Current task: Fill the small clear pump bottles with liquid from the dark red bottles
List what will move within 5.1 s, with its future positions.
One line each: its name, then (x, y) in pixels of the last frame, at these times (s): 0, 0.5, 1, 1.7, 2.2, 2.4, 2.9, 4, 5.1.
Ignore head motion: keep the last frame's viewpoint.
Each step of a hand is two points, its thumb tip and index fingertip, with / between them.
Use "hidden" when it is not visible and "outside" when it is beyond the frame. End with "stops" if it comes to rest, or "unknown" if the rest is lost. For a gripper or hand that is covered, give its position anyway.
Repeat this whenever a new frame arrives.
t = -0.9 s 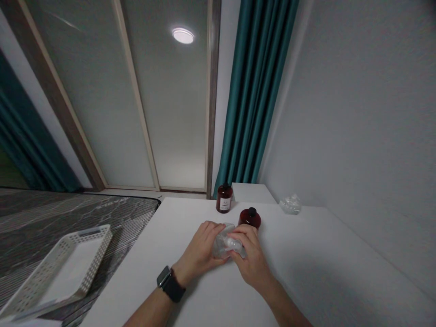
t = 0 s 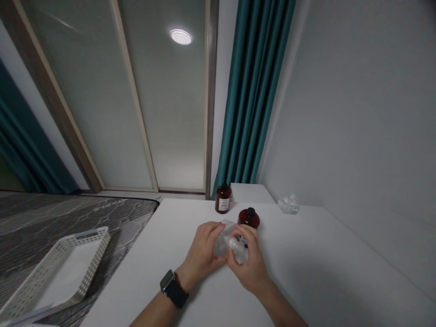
small clear bottle: (224, 239) (220, 240) (221, 247) (223, 245) (221, 245) (221, 244) (221, 242) (219, 237) (213, 228)
white pump head with tube: (237, 246) (234, 243) (234, 244) (235, 243) (236, 243) (236, 242) (239, 240) (249, 235) (252, 231)
left hand: (230, 249)/(226, 227) (221, 250)/(223, 221) (219, 255)/(227, 223) (218, 252)/(227, 224) (218, 254)/(226, 223) (218, 253)/(225, 223) (218, 252)/(225, 222) (218, 247)/(220, 217) (215, 233)/(205, 213)
right hand: (233, 247)/(235, 226) (229, 245)/(231, 229) (230, 244)/(230, 237) (233, 244)/(231, 230) (233, 245)/(232, 230) (233, 247)/(234, 227) (236, 244)/(237, 231) (247, 235)/(250, 228) (251, 230)/(256, 228)

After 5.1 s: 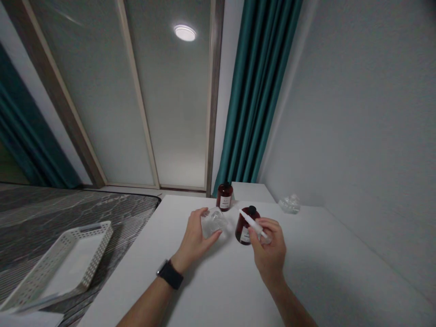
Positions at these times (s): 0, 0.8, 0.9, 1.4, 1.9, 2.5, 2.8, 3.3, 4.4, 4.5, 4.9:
small clear bottle: (215, 224) (227, 231) (227, 232) (228, 233) (225, 232) (218, 225) (216, 224) (211, 216) stops
white pump head with tube: (255, 226) (280, 227) (278, 229) (272, 229) stops
dark red bottle with white label: (247, 226) (247, 226) (247, 226) (247, 226) (247, 226) (243, 225) (240, 228) (230, 237) stops
black screw cap: (252, 210) (252, 210) (252, 210) (252, 210) (252, 210) (246, 209) (242, 211) (231, 220) stops
left hand: (216, 229)/(207, 209) (218, 233)/(213, 219) (218, 235)/(213, 220) (220, 239)/(214, 223) (218, 237)/(212, 222) (213, 231)/(209, 214) (210, 228)/(207, 211) (210, 227)/(207, 210) (226, 236)/(226, 222) stops
right hand: (252, 227)/(258, 225) (268, 222)/(270, 221) (265, 225)/(267, 223) (264, 229)/(265, 226) (263, 225)/(261, 215) (249, 224)/(251, 211) (246, 227)/(248, 213) (240, 240)/(240, 220) (240, 243)/(236, 226) (242, 241)/(237, 227) (243, 224)/(235, 221)

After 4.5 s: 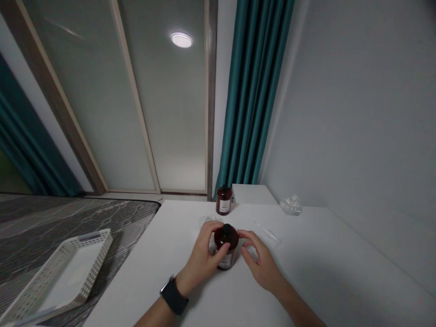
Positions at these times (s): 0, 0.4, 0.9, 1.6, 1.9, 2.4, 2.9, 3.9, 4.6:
black screw cap: (228, 229) (228, 229) (228, 230) (231, 235) (232, 235) (232, 235) (231, 235) (244, 225) (253, 231)
left hand: (225, 242)/(224, 228) (225, 242)/(224, 228) (226, 244)/(225, 233) (231, 250)/(229, 238) (230, 251)/(228, 239) (231, 250)/(228, 239) (231, 250)/(229, 240) (230, 250)/(228, 237) (229, 248)/(229, 235)
right hand: (242, 247)/(236, 233) (242, 229)/(234, 226) (238, 234)/(232, 232) (237, 240)/(232, 232) (237, 238)/(232, 229) (236, 239)/(233, 230) (233, 240)/(232, 231) (244, 228)/(247, 226) (254, 234)/(248, 224)

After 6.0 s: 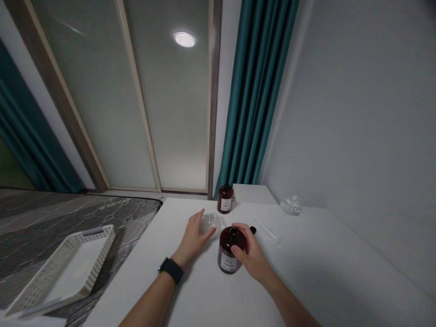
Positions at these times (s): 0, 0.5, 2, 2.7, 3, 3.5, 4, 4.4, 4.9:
small clear bottle: (212, 224) (215, 226) (216, 227) (213, 232) (213, 236) (217, 238) (215, 236) stops
dark red bottle with white label: (231, 250) (236, 247) (235, 243) (242, 242) (245, 242) (240, 244) stops
left hand: (212, 228)/(206, 211) (214, 231)/(209, 215) (213, 235)/(209, 215) (213, 240)/(208, 216) (214, 243)/(210, 218) (224, 250)/(215, 221) (220, 246)/(213, 218) (220, 249)/(213, 219) (218, 248)/(213, 224)
right hand: (230, 246)/(232, 227) (242, 239)/(238, 219) (230, 251)/(237, 220) (237, 244)/(243, 218) (238, 245)/(244, 220) (235, 249)/(240, 221) (233, 251)/(239, 224) (233, 252)/(239, 219) (235, 252)/(238, 223)

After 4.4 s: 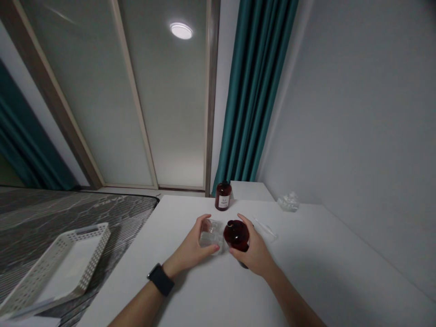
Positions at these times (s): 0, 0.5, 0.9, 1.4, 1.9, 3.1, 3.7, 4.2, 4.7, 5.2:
small clear bottle: (212, 235) (211, 236) (211, 238) (211, 239) (211, 240) (218, 244) (222, 246) (224, 248) stops
left hand: (217, 246)/(211, 216) (215, 246)/(210, 221) (216, 250)/(213, 220) (215, 253)/(212, 226) (215, 255)/(212, 223) (222, 261)/(219, 227) (227, 264)/(222, 232) stops
right hand: (230, 249)/(237, 216) (233, 249)/(235, 220) (231, 251)/(232, 219) (232, 250)/(232, 220) (230, 254)/(232, 222) (241, 259)/(234, 225) (246, 260)/(235, 225) (249, 260)/(235, 224) stops

